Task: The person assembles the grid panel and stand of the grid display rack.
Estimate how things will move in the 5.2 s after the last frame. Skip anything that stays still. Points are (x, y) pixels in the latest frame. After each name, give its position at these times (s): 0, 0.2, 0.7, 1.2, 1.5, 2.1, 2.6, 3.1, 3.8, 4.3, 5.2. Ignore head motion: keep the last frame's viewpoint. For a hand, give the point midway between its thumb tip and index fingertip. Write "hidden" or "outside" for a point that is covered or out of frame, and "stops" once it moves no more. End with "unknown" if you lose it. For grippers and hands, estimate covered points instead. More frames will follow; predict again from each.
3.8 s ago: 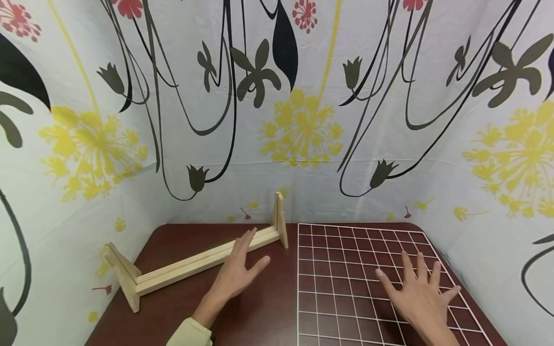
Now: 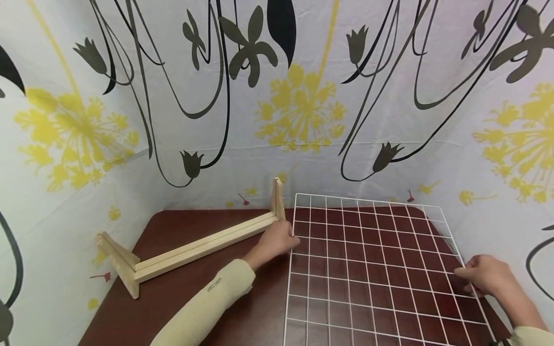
white wire grid panel: (375, 272) (375, 266) (377, 245) (354, 224) (337, 216) (323, 209) (322, 206) (322, 206) (326, 209) (329, 203) (328, 201)
left hand: (295, 243) (295, 237) (285, 206) (252, 178) (235, 179) (215, 180) (213, 186) (214, 185) (214, 189) (216, 191) (220, 194)
right hand: (464, 272) (471, 267) (494, 244) (471, 216) (454, 207) (438, 204) (441, 201) (440, 199) (447, 191) (393, 206) (334, 160)

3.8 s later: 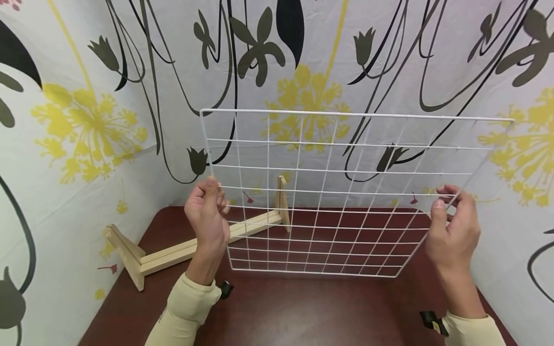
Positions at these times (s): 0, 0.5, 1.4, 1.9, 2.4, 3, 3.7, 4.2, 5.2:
white wire grid panel: (331, 207) (334, 201) (333, 199) (333, 201) (337, 200) (345, 201) (343, 206) stops
wooden rack stand: (211, 240) (211, 240) (211, 240) (211, 240) (211, 240) (211, 240) (214, 237) (226, 232) (296, 221)
left hand: (221, 185) (224, 187) (227, 190) (226, 190) (227, 187) (93, 205) (124, 226) (140, 212) (227, 191)
right hand: (450, 192) (397, 205) (339, 159) (347, 150) (348, 151) (357, 150) (355, 155) (359, 157) (364, 158)

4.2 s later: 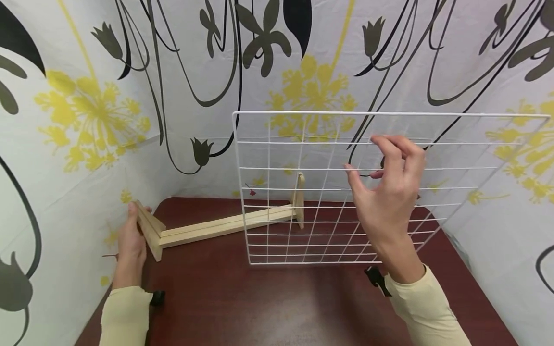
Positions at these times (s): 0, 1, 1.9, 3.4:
white wire grid panel: (351, 200) (352, 200) (337, 146) hidden
wooden rack stand: (228, 226) (298, 216) (300, 217) hidden
left hand: (142, 204) (230, 184) (232, 185) unknown
right hand: (366, 149) (372, 150) (354, 88) unknown

